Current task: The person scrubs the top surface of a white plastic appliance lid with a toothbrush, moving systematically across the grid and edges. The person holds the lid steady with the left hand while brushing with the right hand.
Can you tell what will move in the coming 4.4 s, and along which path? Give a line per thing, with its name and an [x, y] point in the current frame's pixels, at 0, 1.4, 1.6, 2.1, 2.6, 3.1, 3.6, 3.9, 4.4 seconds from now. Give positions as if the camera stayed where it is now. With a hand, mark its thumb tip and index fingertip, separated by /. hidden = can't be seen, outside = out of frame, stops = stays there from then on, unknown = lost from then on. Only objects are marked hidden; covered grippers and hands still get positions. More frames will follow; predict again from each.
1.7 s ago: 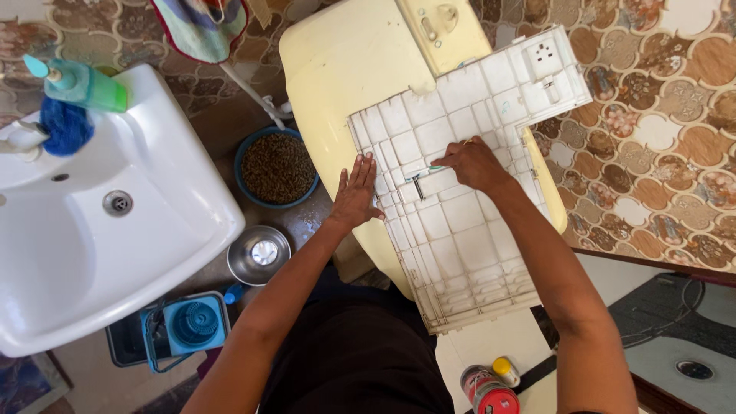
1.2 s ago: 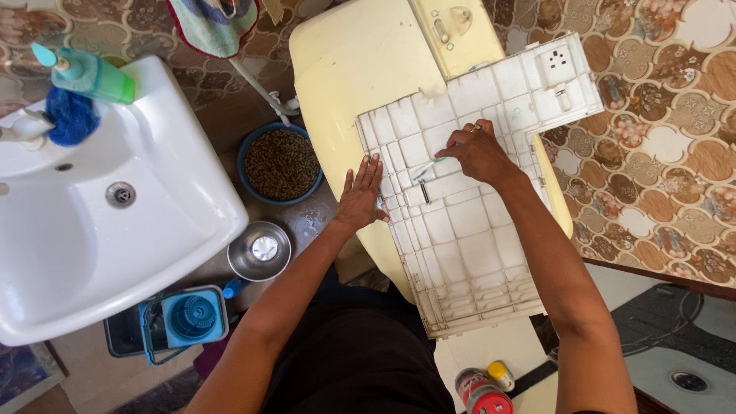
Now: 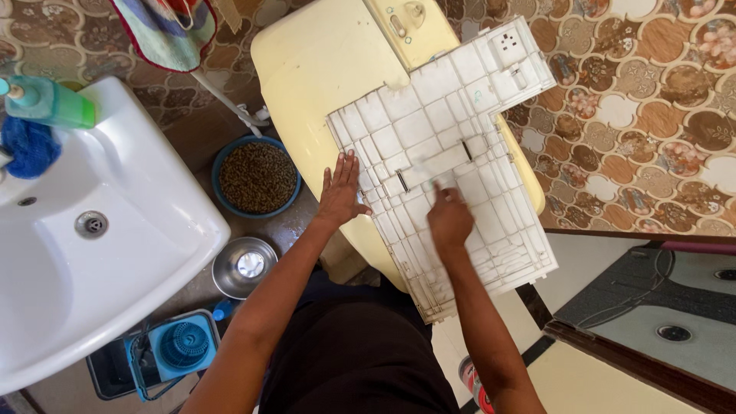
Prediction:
blue-green and white toothbrush: [435, 185] [433, 190] [466, 180] [434, 187] [437, 182] [411, 182] [427, 197] [436, 199] [428, 201]
right hand: [443, 198]/[439, 181] [448, 201]/[444, 196] [461, 197]/[469, 185] [420, 196]/[431, 187] [421, 190]/[435, 182] [402, 195]/[413, 182] [441, 216]/[436, 196] [450, 201]/[450, 197] [442, 214]/[436, 203]

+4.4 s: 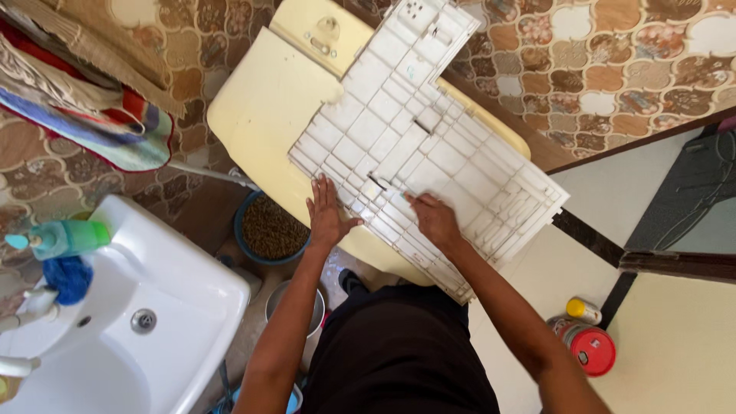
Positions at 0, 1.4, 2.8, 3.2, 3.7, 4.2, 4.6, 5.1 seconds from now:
blue-green and white toothbrush: [401, 192] [379, 183] [393, 191] [431, 155] [416, 136] [388, 150] [447, 139] [443, 143]
left hand: [361, 220]/[326, 177] [360, 221]/[325, 177] [360, 218]/[328, 181] [375, 198]/[357, 173] [373, 198]/[367, 165] [375, 196]/[369, 163] [382, 192]/[369, 161] [403, 166]/[394, 141]
right hand: [420, 200]/[409, 191] [395, 196]/[384, 184] [410, 203]/[401, 191] [440, 173]/[437, 161] [429, 167]/[419, 142] [396, 160]/[395, 162] [452, 158]/[448, 144] [453, 152]/[456, 160]

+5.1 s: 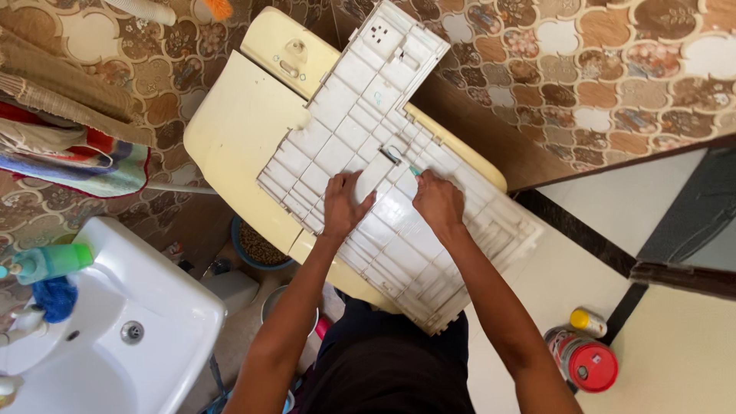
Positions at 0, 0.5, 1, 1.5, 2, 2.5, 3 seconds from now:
blue-green and white toothbrush: [409, 167] [406, 184] [384, 176] [388, 168] [394, 177] [399, 165] [402, 142]
left hand: [372, 194]/[359, 171] [368, 202]/[355, 179] [364, 198]/[346, 178] stops
right hand: [420, 175]/[425, 182] [405, 196]/[401, 214] [384, 185]/[374, 200] [385, 187]/[374, 201] [392, 189]/[389, 197] [396, 182]/[400, 189] [414, 141]/[417, 147]

